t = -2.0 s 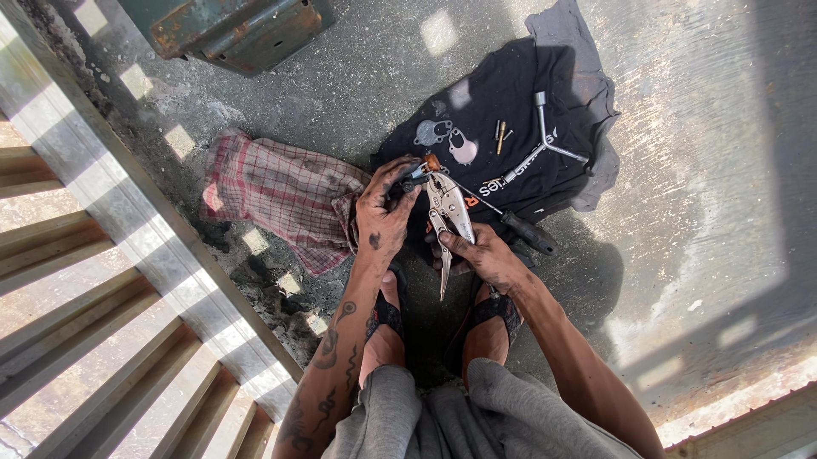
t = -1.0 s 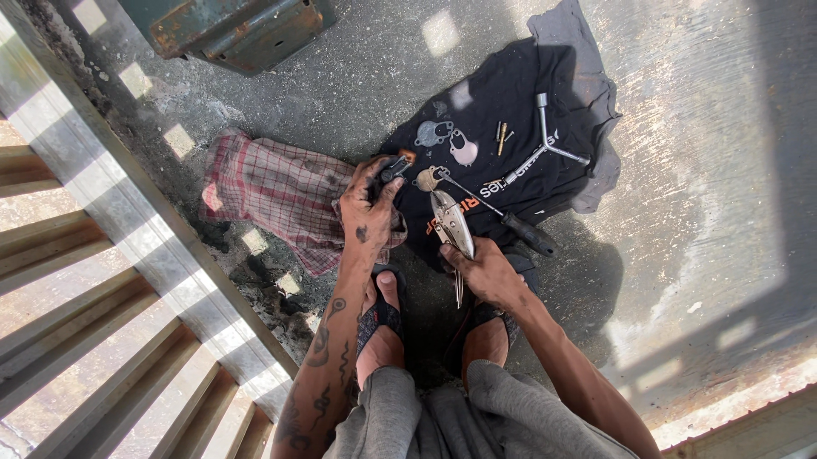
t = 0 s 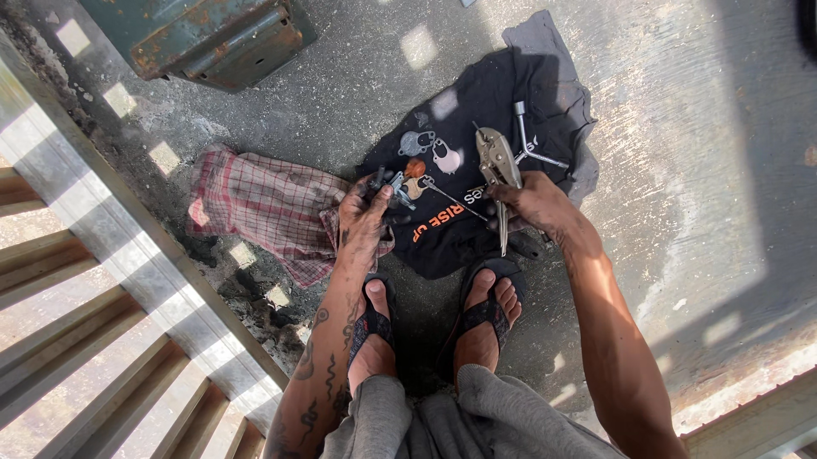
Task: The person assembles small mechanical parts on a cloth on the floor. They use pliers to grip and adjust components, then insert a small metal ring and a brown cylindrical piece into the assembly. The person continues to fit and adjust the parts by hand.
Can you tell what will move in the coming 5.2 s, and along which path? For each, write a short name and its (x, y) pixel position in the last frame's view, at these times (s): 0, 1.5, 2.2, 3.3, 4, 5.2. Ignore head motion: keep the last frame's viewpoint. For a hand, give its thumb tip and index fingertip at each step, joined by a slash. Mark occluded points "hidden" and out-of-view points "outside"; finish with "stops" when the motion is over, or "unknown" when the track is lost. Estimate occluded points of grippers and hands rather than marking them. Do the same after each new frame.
small metal carburetor body: (389, 190) (388, 190) (385, 192) (404, 190) (404, 187) (366, 186)
brown cylindrical float: (415, 167) (452, 116) (478, 110) stops
pale pink gasket plate: (447, 158) (447, 158) (439, 158) (412, 202) (412, 196) (375, 196)
left hand: (390, 185)/(390, 173) (383, 176)/(381, 165) (375, 183)/(376, 166) (394, 183)/(401, 163) (395, 184)/(400, 163) (358, 185)/(356, 176)
right hand: (484, 193)/(486, 198) (463, 129)/(478, 124) (443, 168)/(459, 159) (424, 202)/(427, 199) (412, 211)/(426, 188) (414, 157)/(422, 132)

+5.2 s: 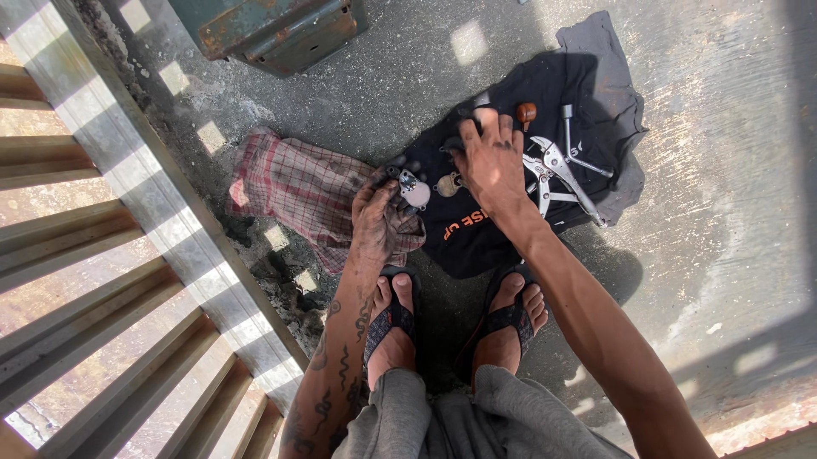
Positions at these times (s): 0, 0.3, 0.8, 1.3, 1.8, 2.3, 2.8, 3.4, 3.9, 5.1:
small metal carburetor body: (406, 181) (423, 178) (439, 184) (445, 181) (442, 181) (436, 180) (439, 182) stops
pale pink gasket plate: (415, 191) (432, 190) hidden hidden hidden (448, 189) hidden hidden hidden hidden
dark grey gasket plate: (453, 144) (480, 172) (460, 201) (459, 193) (456, 186) (476, 181) (462, 193) (452, 199) (464, 194) (451, 196)
left hand: (398, 179)/(397, 170) (416, 178)/(416, 165) (430, 182)/(436, 164) (435, 180)/(440, 162) (434, 178)/(435, 163) (430, 178)/(430, 162) (432, 181)/(434, 164) stops
right hand: (454, 155)/(466, 131) (489, 171)/(496, 173) (474, 199)/(475, 192) (472, 190)/(475, 190) (465, 191)/(469, 200) (471, 196)/(478, 192) (471, 198)/(472, 196) (465, 199)/(465, 199) (471, 197)/(474, 193) (459, 209)/(466, 190)

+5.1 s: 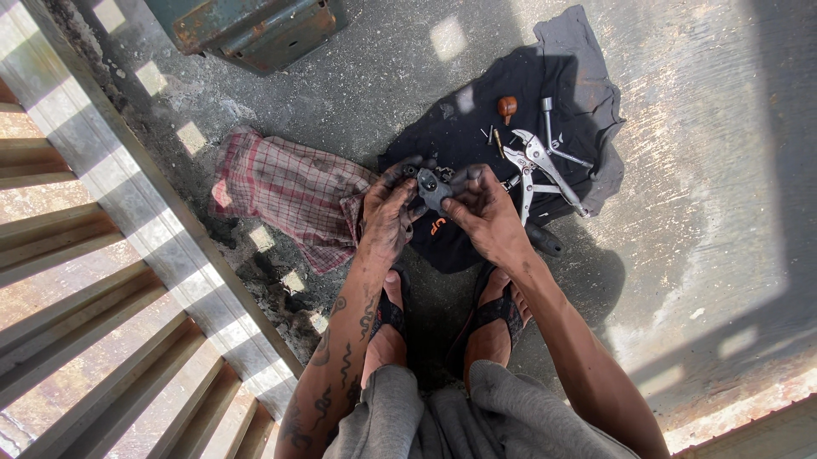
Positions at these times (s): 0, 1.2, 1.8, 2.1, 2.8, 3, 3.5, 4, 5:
small metal carburetor body: (423, 181) (421, 180) (426, 181) (425, 178) (385, 180) (386, 180) (387, 180) (421, 175) (430, 179)
dark grey gasket plate: (434, 191) (434, 191) (437, 188) (437, 183) (397, 182) (398, 183) (399, 183) (431, 176) hidden
tan gasket plate: hidden hidden hidden hidden (431, 181) (433, 180) (443, 143) (455, 189) (441, 190)
left hand: (417, 177)/(420, 163) (416, 177)/(421, 157) (420, 176)/(422, 156) (418, 176)/(420, 154) (378, 174)/(376, 163) (374, 175)/(373, 166) (375, 178)/(373, 172) (417, 170)/(416, 154) (426, 174)/(428, 154)
right hand: (443, 204)/(449, 185) (444, 199)/(446, 182) (453, 192)/(458, 181) (445, 191)/(458, 168) (438, 195)/(442, 163) (435, 198)/(444, 169) (444, 140)/(446, 135) (463, 191)/(464, 174) (448, 190)/(459, 188)

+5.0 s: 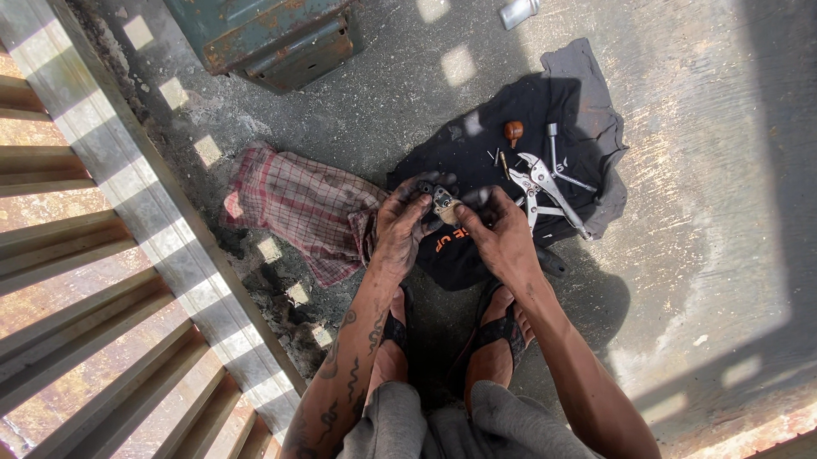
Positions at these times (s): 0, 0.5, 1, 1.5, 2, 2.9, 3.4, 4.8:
small metal carburetor body: (437, 198) (436, 197) (434, 198) (405, 200) (390, 191) (429, 199) stops
tan gasket plate: (447, 209) (449, 207) (448, 207) (415, 210) (400, 199) (432, 215) (438, 215) (440, 206)
left hand: (434, 193)/(435, 174) (434, 191)/(435, 174) (433, 195)/(433, 173) (403, 197)/(402, 183) (386, 189)/(389, 174) (426, 195)/(425, 177) (430, 191)/(431, 172) (430, 199)/(428, 174)
right hand: (454, 209)/(464, 207) (439, 226)/(455, 192) (436, 223)/(451, 188) (499, 203)/(511, 190) (509, 203)/(518, 192) (445, 209)/(447, 196) (446, 205)/(449, 199) (478, 200)/(484, 191)

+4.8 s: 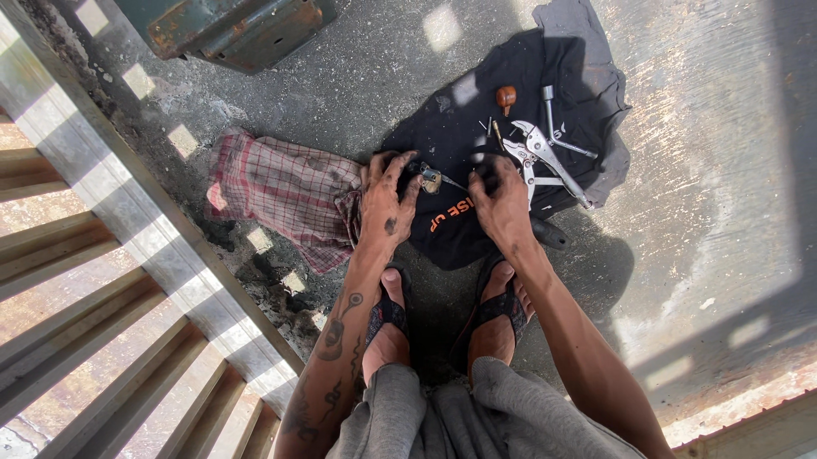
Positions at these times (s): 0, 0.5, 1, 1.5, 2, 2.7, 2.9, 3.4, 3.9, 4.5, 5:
small metal carburetor body: (421, 173) (421, 170) (423, 163) (417, 151) (410, 168) (407, 168) (409, 164) (413, 153) stops
brown cylindrical float: (506, 97) (506, 97) (506, 97) (506, 97) (506, 97) (506, 97) (489, 119) (451, 171) (433, 171) (441, 181) (501, 187)
tiny metal pin: hidden hidden hidden hidden hidden (461, 148) (461, 148) (461, 148) hidden hidden (531, 168)
left hand: (420, 176)/(415, 149) (418, 168)/(416, 145) (409, 163)/(409, 140) (406, 162)/(403, 140) (410, 173)/(401, 165) (400, 174)/(395, 161) (399, 165)/(393, 147) (443, 186)/(449, 151) (427, 172)/(429, 147) (432, 192)/(438, 153) (537, 220)/(522, 171)
right hand: (471, 174)/(477, 163) (434, 211)/(440, 168) (478, 150)/(482, 134) (491, 123)/(509, 97) (450, 181)/(460, 165) (491, 126)/(495, 110) (487, 115)/(499, 89) (453, 157)/(448, 180) (457, 158)/(473, 154) (478, 203)/(483, 164) (551, 179)/(547, 157)

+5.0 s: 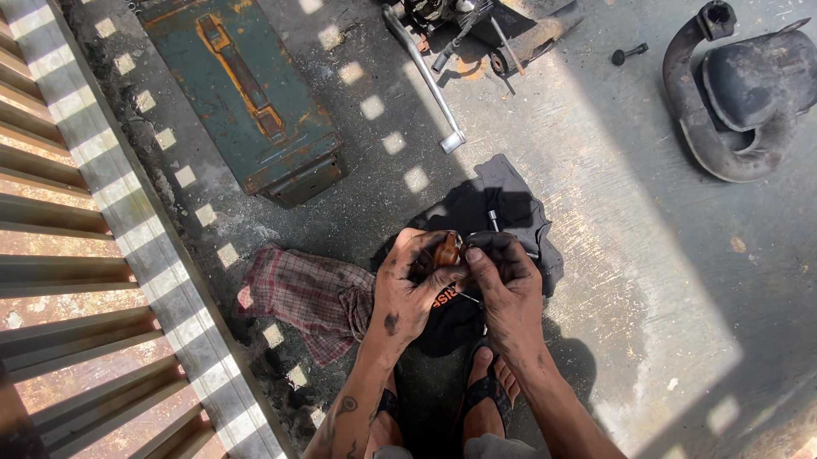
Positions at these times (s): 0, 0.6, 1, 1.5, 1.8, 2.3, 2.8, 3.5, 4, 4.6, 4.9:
brown cylindrical float: (446, 251) (444, 253) (443, 266) (443, 254) (452, 259) (448, 262) (407, 286) (422, 276) (410, 276) (424, 276) (423, 276)
tiny metal pin: (465, 245) (460, 249) (462, 259) (463, 243) (468, 250) (464, 251) (443, 281) (439, 271) (440, 269) (431, 274) (430, 275)
left hand: (463, 263)/(453, 239) (451, 260)/(449, 234) (429, 257)/(454, 249) (436, 256)/(448, 231) (462, 266)/(449, 242) (451, 264)/(456, 239) (404, 280)/(405, 272) (434, 275)/(426, 256) (421, 270)/(424, 263) stops
right hand: (476, 249)/(474, 239) (465, 252)/(468, 240) (460, 263)/(466, 244) (477, 259)/(474, 239) (474, 262)/(477, 241) (467, 261)/(473, 240) (447, 283)/(444, 280) (442, 275)/(443, 262) (446, 273)/(442, 266) (434, 274)/(440, 268) (434, 275)/(443, 268)

